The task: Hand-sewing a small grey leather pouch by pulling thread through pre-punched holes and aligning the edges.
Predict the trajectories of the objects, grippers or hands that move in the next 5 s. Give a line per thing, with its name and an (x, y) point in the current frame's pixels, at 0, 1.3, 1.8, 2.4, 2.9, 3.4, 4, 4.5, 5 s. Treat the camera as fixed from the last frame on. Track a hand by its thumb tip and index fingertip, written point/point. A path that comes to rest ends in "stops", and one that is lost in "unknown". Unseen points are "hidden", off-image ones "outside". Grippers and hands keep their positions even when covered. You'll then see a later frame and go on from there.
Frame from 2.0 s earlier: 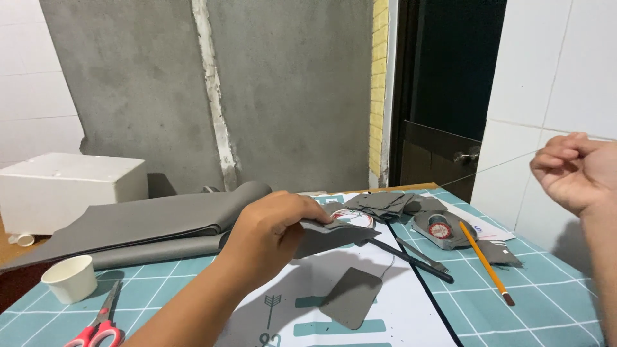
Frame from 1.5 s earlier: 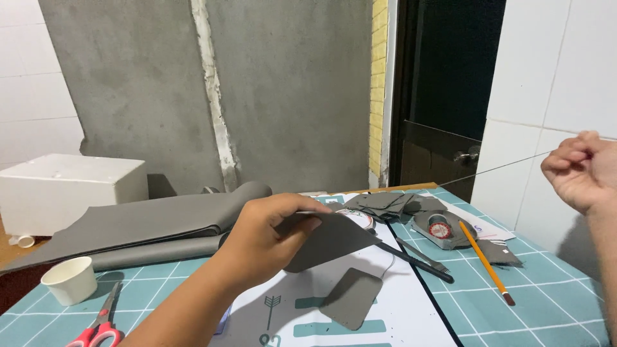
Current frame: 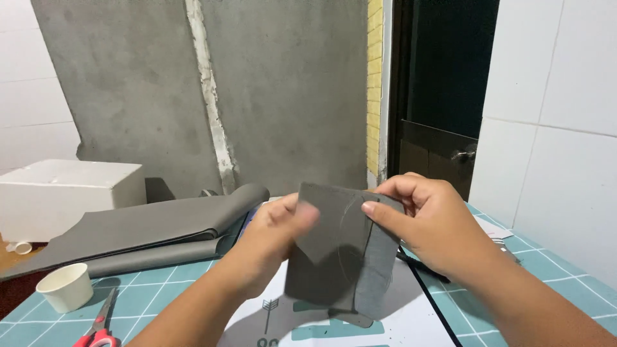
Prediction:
grey folded leather pouch: (339, 251) (332, 256) (336, 255) (343, 264) (344, 266) (328, 252) (317, 246) (319, 249) (316, 244)
sewing needle with thread: hidden (367, 198) (369, 204) (393, 200) (384, 206) (470, 136) (523, 156) (544, 160) (550, 159)
left hand: (304, 201)/(342, 217) (324, 217)/(335, 215) (321, 224)/(341, 210) (324, 225)/(337, 218) (326, 229)/(330, 227) (309, 210)/(318, 209) (300, 209)/(306, 209) (302, 210)/(311, 208) (297, 205)/(298, 210)
right hand: (366, 206)/(365, 209) (375, 203)/(382, 174) (375, 217)/(378, 201) (399, 187)/(383, 167) (388, 206)/(383, 211) (482, 134)/(476, 135) (526, 156)/(542, 158) (552, 159)/(563, 160) (559, 159)/(572, 160)

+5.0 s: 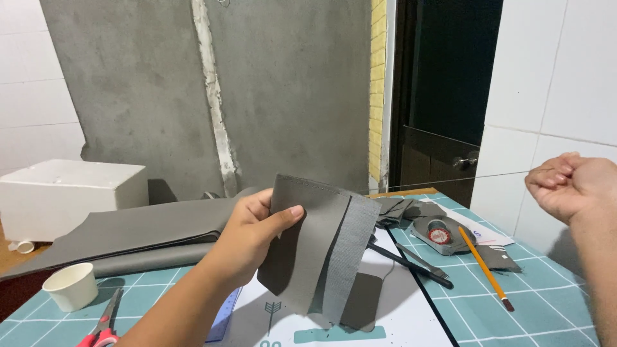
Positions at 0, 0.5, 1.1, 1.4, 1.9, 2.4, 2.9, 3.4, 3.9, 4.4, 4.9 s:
grey folded leather pouch: (319, 247) (334, 249) (352, 206) (351, 207) (326, 220) (306, 204) (302, 200) (287, 184) (285, 184) (292, 187) (291, 185)
sewing needle with thread: (548, 165) (411, 198) (399, 203) (392, 206) (380, 212) (501, 154) (549, 159) (385, 207) (346, 222) (346, 230) (341, 235)
left hand: (300, 208)/(301, 214) (315, 220)/(322, 221) (311, 219)/(297, 172) (290, 199)/(311, 194) (326, 240)/(334, 211) (307, 224)/(312, 197) (303, 222)/(304, 195) (293, 208)/(291, 189) (294, 205)/(285, 180) (300, 210)/(298, 183) (299, 208)/(296, 186)
right hand: (557, 166)/(569, 166) (420, 187)/(412, 202) (387, 196)/(395, 210) (388, 196)/(390, 209) (370, 218)/(373, 234) (506, 164)/(501, 144) (555, 159)/(557, 136) (393, 203)/(391, 211) (352, 224)/(351, 239) (351, 231)/(350, 245) (342, 240)/(348, 256)

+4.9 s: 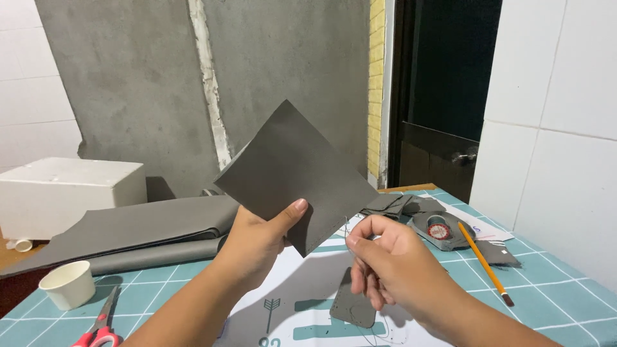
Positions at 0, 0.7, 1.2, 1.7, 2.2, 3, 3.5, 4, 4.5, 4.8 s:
grey folded leather pouch: (295, 178) (297, 179) (299, 182) (299, 207) (355, 272) (362, 274) (361, 273) (296, 179) (307, 188) (290, 177)
sewing needle with thread: (346, 229) (352, 225) (353, 226) (356, 223) hidden hidden hidden (355, 216) (358, 220) (376, 198)
left hand: (303, 202)/(300, 179) (305, 204)/(303, 182) (308, 207)/(306, 185) (312, 220)/(315, 218) (335, 257)/(362, 254) (338, 262)/(371, 259) (340, 277)/(365, 239) (298, 200)/(303, 177) (298, 204)/(302, 183) (286, 195)/(289, 174)
right hand: (347, 235)/(353, 250) (355, 228)/(354, 243) (355, 228)/(355, 241) (365, 237)/(359, 238) (368, 226)/(357, 209) (374, 234)/(373, 210) (377, 224)/(372, 197) (358, 228)/(350, 205) (364, 223)/(355, 203) (386, 202)/(372, 194)

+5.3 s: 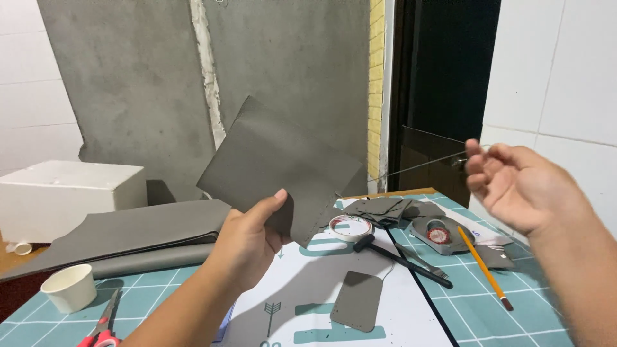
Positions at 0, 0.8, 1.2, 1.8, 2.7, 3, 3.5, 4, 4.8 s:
grey folded leather pouch: (281, 171) (283, 175) (289, 177) (287, 173) (367, 259) (321, 261) (261, 217) (312, 236) (292, 222)
sewing needle with thread: (477, 148) (548, 159) (554, 163) (530, 154) (426, 204) (386, 223) (508, 149) (417, 200) (336, 266)
left hand: (283, 193)/(294, 188) (285, 196)/(289, 179) (289, 198)/(292, 181) (289, 201)/(298, 187) (305, 200)/(345, 215) (309, 210)/(311, 208) (242, 183)/(216, 209) (296, 199)/(299, 210) (267, 187)/(262, 209)
right hand: (496, 149)/(477, 146) (552, 164)/(569, 159) (557, 171)/(574, 162) (526, 153)/(541, 161) (374, 213)/(365, 217) (403, 205)/(400, 223) (513, 148)/(481, 140) (430, 190)/(416, 214) (343, 271)/(339, 289)

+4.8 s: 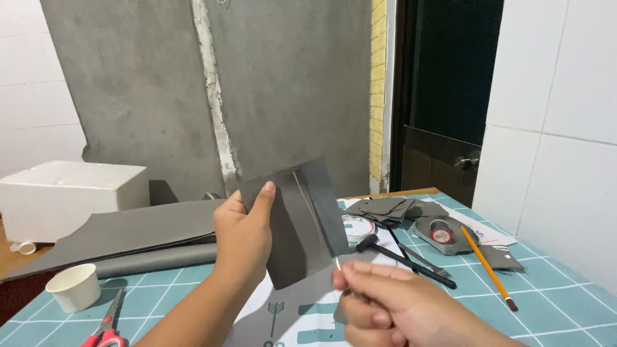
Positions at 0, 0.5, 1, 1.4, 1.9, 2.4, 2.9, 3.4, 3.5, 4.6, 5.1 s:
grey folded leather pouch: (294, 221) (324, 233) (338, 249) (338, 250) (339, 253) (340, 251) (340, 260) (340, 261) (341, 262) (348, 276) (345, 271)
sewing needle with thread: (338, 265) (374, 201) (362, 210) (362, 207) (364, 207) (367, 212) (365, 212) (366, 212) (367, 213) hidden (397, 206)
left hand: (270, 186)/(264, 209) (304, 200)/(311, 190) (320, 211)/(329, 204) (322, 213)/(332, 206) (324, 216)/(336, 207) (325, 224)/(341, 215) (323, 216)/(332, 208) (324, 218)/(335, 209) (325, 219)/(338, 210) (330, 223)/(346, 220) (324, 218)/(339, 212)
right hand: (345, 270)/(341, 288) (383, 207)/(364, 218) (372, 218)/(354, 230) (372, 217)/(355, 228) (372, 219)/(356, 230) (369, 220)/(362, 240) (369, 223)/(361, 237) (370, 221)/(360, 237) (370, 221)/(360, 238) (372, 236)/(358, 217) (403, 199)/(395, 210)

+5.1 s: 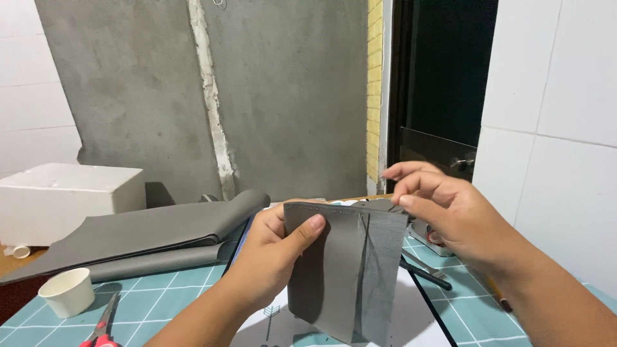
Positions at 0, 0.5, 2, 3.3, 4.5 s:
grey folded leather pouch: (343, 272) (339, 271) (326, 263) (347, 204) (303, 198)
sewing needle with thread: (394, 206) (386, 205) (561, 153) hidden (361, 239)
left hand: (321, 219)/(336, 213) (319, 218)/(329, 214) (308, 209)/(320, 208) (361, 277)/(376, 242) (323, 229)/(314, 208)
right hand: (401, 199)/(392, 211) (395, 202)/(391, 206) (552, 161)/(572, 148) (394, 204)/(388, 207) (377, 252)/(360, 230)

